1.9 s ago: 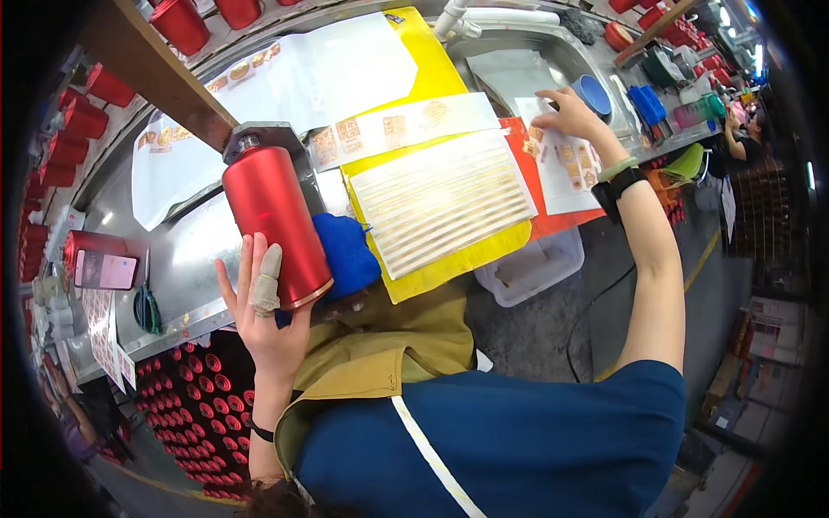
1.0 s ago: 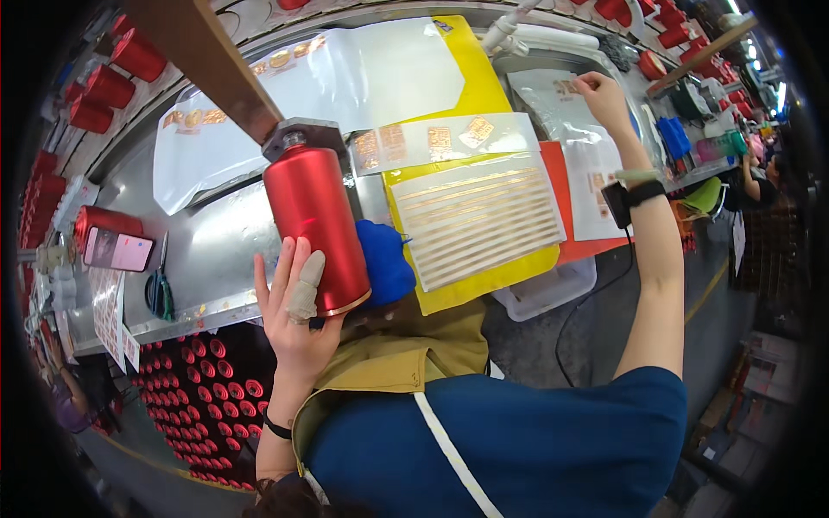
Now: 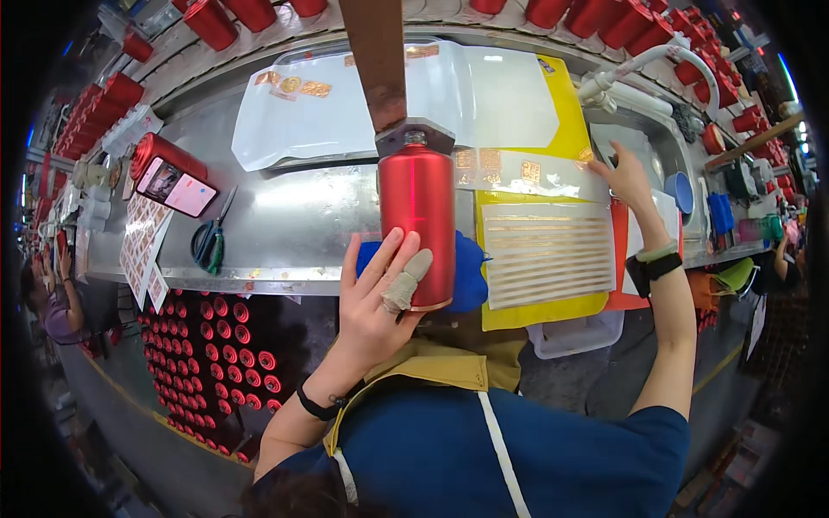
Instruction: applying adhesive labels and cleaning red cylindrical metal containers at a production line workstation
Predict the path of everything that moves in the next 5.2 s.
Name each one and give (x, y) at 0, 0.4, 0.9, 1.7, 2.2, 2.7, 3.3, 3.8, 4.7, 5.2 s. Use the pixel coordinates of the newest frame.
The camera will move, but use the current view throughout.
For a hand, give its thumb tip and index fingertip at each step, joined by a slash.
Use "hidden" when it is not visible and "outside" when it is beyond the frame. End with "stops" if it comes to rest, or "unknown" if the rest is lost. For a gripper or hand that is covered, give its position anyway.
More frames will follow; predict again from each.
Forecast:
gold square character decal: (586, 158) (595, 157) (589, 153) (594, 148) (430, 225) (425, 213) stops
black scraper card: hidden hidden (608, 153) (631, 156) (482, 216) (481, 186) (481, 186) (482, 185) (446, 283) (447, 285)
left hand: (428, 296)/(425, 253) (430, 302)/(431, 256) (416, 293)/(417, 254) (435, 296)/(381, 210) (434, 303)/(389, 186) (433, 234)/(401, 179) (433, 234)/(399, 181) (425, 231)/(395, 173) (415, 226)/(393, 174) unknown
right hand: (599, 161)/(604, 144) (598, 138)/(598, 154) (584, 150)/(589, 164) (603, 145)/(607, 143) (442, 218)/(441, 197) (421, 187)/(457, 161) (421, 185)/(456, 160) (422, 183)/(454, 160) (442, 267)/(443, 244) (442, 269)/(440, 245)

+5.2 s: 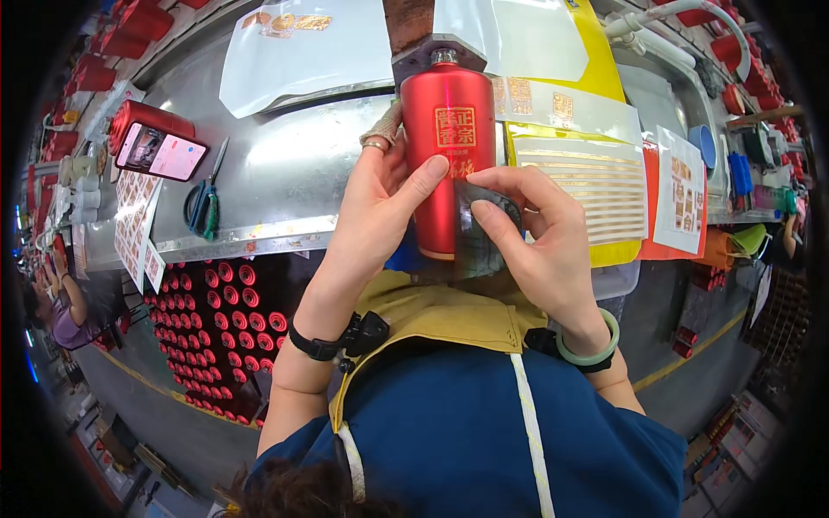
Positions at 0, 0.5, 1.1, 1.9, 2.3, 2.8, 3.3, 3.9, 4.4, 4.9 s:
red metal bottle with gold base rim: (449, 158) (449, 157) (450, 160) (448, 160) (446, 160) (450, 160) (450, 160) (448, 158) (465, 165) (453, 283)
gold square character decal: (456, 140) (455, 140) (455, 140) (453, 139) (452, 141) (455, 141) (455, 141) (449, 135) (478, 131) (465, 237)
black scraper card: (486, 228) (485, 228) (537, 179) (514, 129) (482, 94) hidden hidden (559, 48) (459, 130) (383, 204)
right hand: (480, 208)/(477, 181) (479, 208)/(479, 184) (522, 126)/(510, 116) (461, 135)/(481, 119) (517, 95)/(464, 53) (495, 261)/(467, 254) (447, 72)/(430, 62) (573, 50)/(566, 19) (456, 250)/(512, 144) (503, 359)/(487, 233)

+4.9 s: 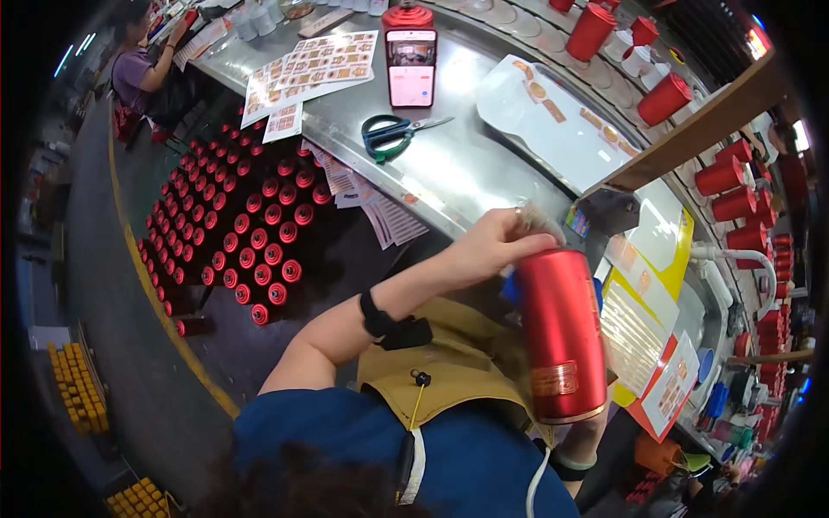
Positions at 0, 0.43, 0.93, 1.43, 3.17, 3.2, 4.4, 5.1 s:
red metal bottle with gold base rim: (561, 332) (332, 275) (315, 255) (308, 260) hidden hidden hidden hidden
red embossed metal bottle: hidden hidden hidden hidden (573, 40) (571, 43) (585, 263) (589, 265)
black scraper card: (539, 257) (475, 262) (483, 289) hidden (609, 335) (607, 335) hidden hidden
left hand: (549, 241)/(554, 243) (298, 237)/(308, 237) (331, 269)/(321, 254) (322, 271)/(315, 258) (576, 28)/outside (576, 25)/outside (565, 153)/(552, 117) (549, 135)/(537, 106)
right hand: (563, 398)/(582, 319) (473, 271)/(468, 254) (487, 287)/(482, 238) (467, 285)/(474, 241) (594, 310)/(608, 326) (592, 310)/(606, 325) (546, 311)/(604, 271) (552, 310)/(614, 273)

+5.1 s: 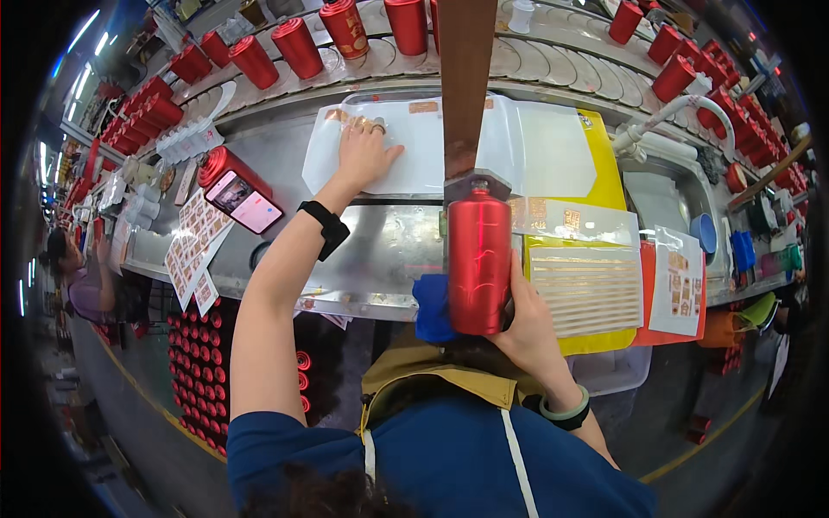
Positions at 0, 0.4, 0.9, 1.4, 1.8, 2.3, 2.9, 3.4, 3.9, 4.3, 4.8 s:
gold strip decal with round medallion: (352, 122) (349, 113) (341, 104) (326, 104) (520, 227) (625, 211) (626, 189) (640, 191) (517, 294) (495, 290) (508, 330)
black scraper card: hidden hidden hidden (569, 261) (564, 234) (670, 237) (678, 226) (684, 218) (608, 299) (601, 279) (546, 306)
left hand: (400, 149)/(376, 129) (377, 127)/(372, 115) (345, 103)/(342, 100) (302, 120)/(311, 111) (457, 229)/(494, 185) (476, 319)/(441, 242) (465, 321)/(439, 249) (476, 318)/(444, 241) (484, 278)/(494, 236) (493, 297)/(510, 261) (475, 318)/(498, 271)
right hand: (477, 318)/(517, 249) (476, 319)/(515, 250) (479, 321)/(514, 251) (511, 275)/(528, 225) (507, 233)/(514, 187) (668, 191)/(654, 184) (636, 190)/(636, 194) (665, 189)/(664, 178) (574, 274)/(571, 230) (554, 284)/(565, 233) (513, 343)/(503, 304)

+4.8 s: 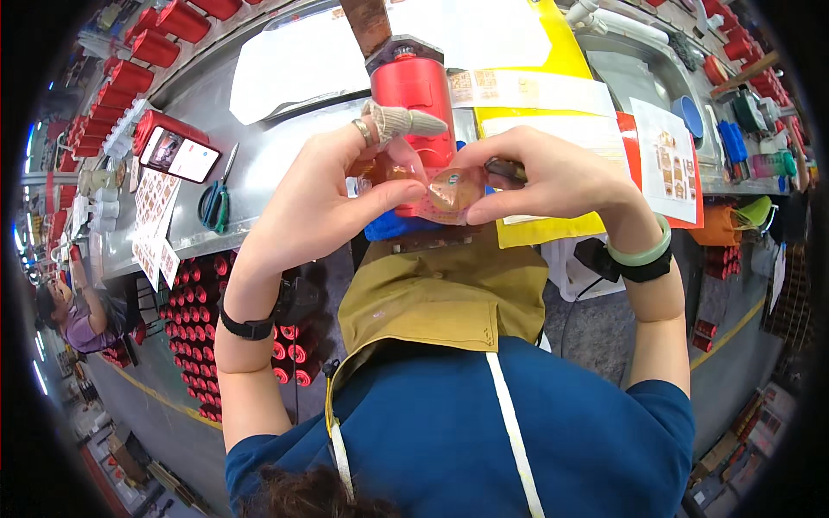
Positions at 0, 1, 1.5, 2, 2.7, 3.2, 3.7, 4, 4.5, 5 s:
gold strip decal with round medallion: (449, 190) (442, 191) (440, 180) (442, 185) (430, 168) (430, 168) (434, 170) (431, 172) stops
black scraper card: (506, 170) (480, 167) (478, 170) (500, 174) (497, 148) (496, 149) (509, 150) (503, 155) stops
left hand: (415, 192)/(432, 130) (418, 205)/(428, 145) (418, 201)/(427, 143) (420, 199)/(427, 141) (394, 175)/(388, 138) (381, 162)/(379, 139) (394, 170)/(381, 144) (393, 177)/(380, 145) (388, 181)/(377, 142) (394, 176)/(376, 155)
right hand: (473, 221)/(453, 176) (452, 219)/(452, 194) (452, 215)/(446, 188) (484, 229)/(487, 209) (462, 167)/(468, 161) (457, 170)/(467, 164) (468, 168)/(475, 164) (465, 169)/(471, 168) (459, 170)/(466, 172) (459, 167)/(464, 171)

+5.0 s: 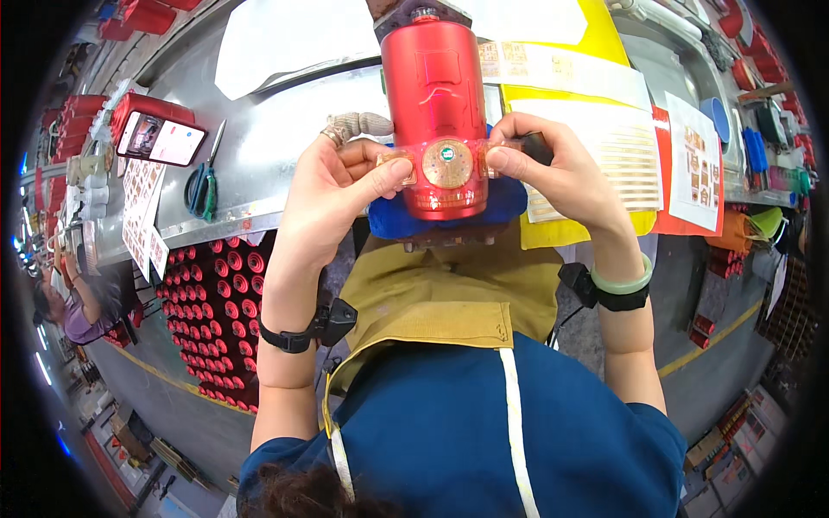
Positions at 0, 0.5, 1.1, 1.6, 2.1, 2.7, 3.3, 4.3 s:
black scraper card: (535, 148) (534, 149) (533, 150) (534, 149) (534, 148) (535, 150) (561, 150) (507, 198)
left hand: (406, 165)/(383, 136) (403, 164)/(382, 135) (403, 165)/(383, 134) (404, 166)/(383, 137) (403, 165)/(384, 138) (407, 166)/(383, 138) (393, 172)/(373, 124) (460, 206)/(393, 100)
right hand: (485, 158)/(488, 160) (484, 158)/(488, 162) (483, 159)/(486, 160) (484, 159)/(489, 159) (485, 160)/(489, 159) (484, 157)/(485, 160) (497, 163)/(517, 119) (440, 229)/(467, 115)

